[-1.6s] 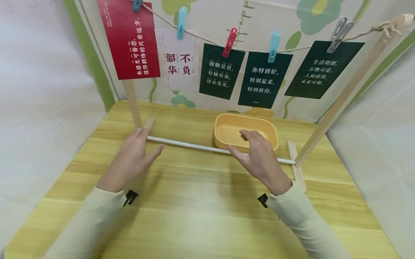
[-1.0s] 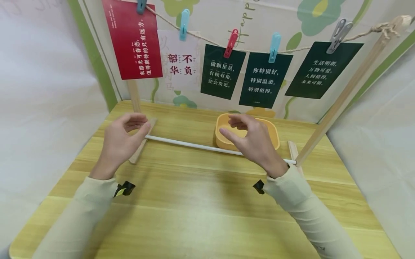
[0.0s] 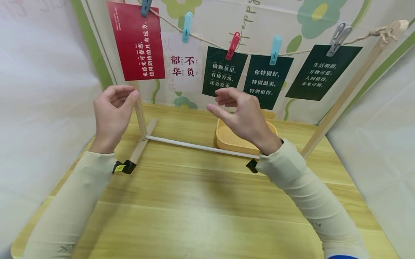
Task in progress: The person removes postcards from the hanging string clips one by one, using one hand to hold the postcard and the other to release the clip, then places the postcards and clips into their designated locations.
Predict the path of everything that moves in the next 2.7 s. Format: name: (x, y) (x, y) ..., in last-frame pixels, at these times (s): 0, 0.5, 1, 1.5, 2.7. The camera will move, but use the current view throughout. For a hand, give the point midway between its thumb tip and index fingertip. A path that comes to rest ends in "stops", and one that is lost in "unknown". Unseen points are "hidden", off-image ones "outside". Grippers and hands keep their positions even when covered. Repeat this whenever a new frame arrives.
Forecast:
left hand: (134, 89) (129, 82) (126, 70) stops
right hand: (211, 100) (203, 82) (194, 67) (183, 44) outside

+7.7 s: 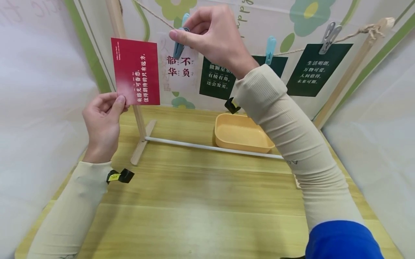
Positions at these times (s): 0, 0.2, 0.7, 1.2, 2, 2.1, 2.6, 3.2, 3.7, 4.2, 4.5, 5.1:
red postcard: (137, 73) (139, 76) (139, 86) (139, 98) (153, 119) (153, 121) (159, 134) (161, 146) (163, 157) (162, 164) stops
dark teal clothespin: (180, 45) (182, 50) (192, 67) (205, 84) (220, 108) (222, 111) (226, 119) (228, 127) (230, 127) (234, 126) (232, 131) (232, 136)
left hand: (121, 94) (123, 98) (123, 106) (124, 117) (136, 137) (136, 139) (142, 150) (144, 162) (143, 171) (141, 176) stops
right hand: (176, 31) (180, 38) (190, 57) (203, 74) (219, 103) (221, 105) (225, 115) (226, 125) (229, 124) (233, 123) (231, 128) (230, 134)

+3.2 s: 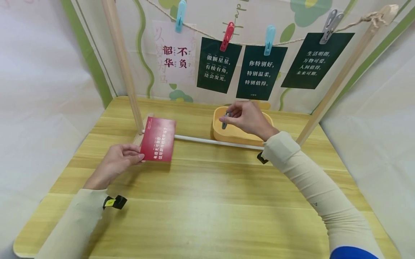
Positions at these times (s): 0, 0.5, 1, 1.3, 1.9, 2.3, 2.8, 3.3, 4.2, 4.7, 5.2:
red postcard: (158, 140) (160, 151) (159, 158) (158, 159) (157, 159) stops
dark teal clothespin: (226, 120) (228, 121) (232, 120) (230, 125) (230, 130) (229, 131) (224, 131) stops
left hand: (141, 156) (140, 165) (138, 170) (138, 170) (139, 171) (136, 171) (134, 170) (136, 165) (142, 150) (145, 146) (147, 142)
right hand: (224, 118) (227, 118) (231, 117) (229, 122) (228, 128) (226, 129) (227, 123) (224, 118) stops

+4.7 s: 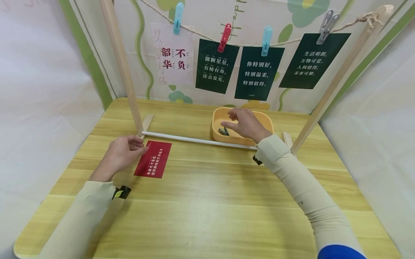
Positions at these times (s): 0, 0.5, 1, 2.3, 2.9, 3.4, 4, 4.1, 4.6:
left hand: (144, 147) (147, 143) (147, 139) (153, 123) (155, 114) (156, 108) (156, 99) (156, 97) (156, 88)
right hand: (224, 119) (223, 120) (222, 119) (215, 110) (213, 101) (214, 93) (211, 84) (211, 82) (208, 74)

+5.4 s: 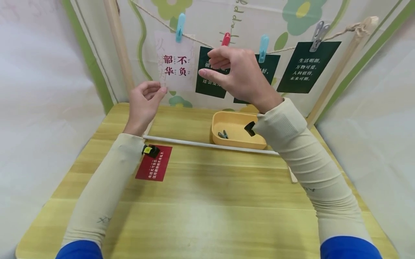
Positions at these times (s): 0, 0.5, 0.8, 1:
right hand: (204, 64) (199, 48) (196, 29) (195, 23)

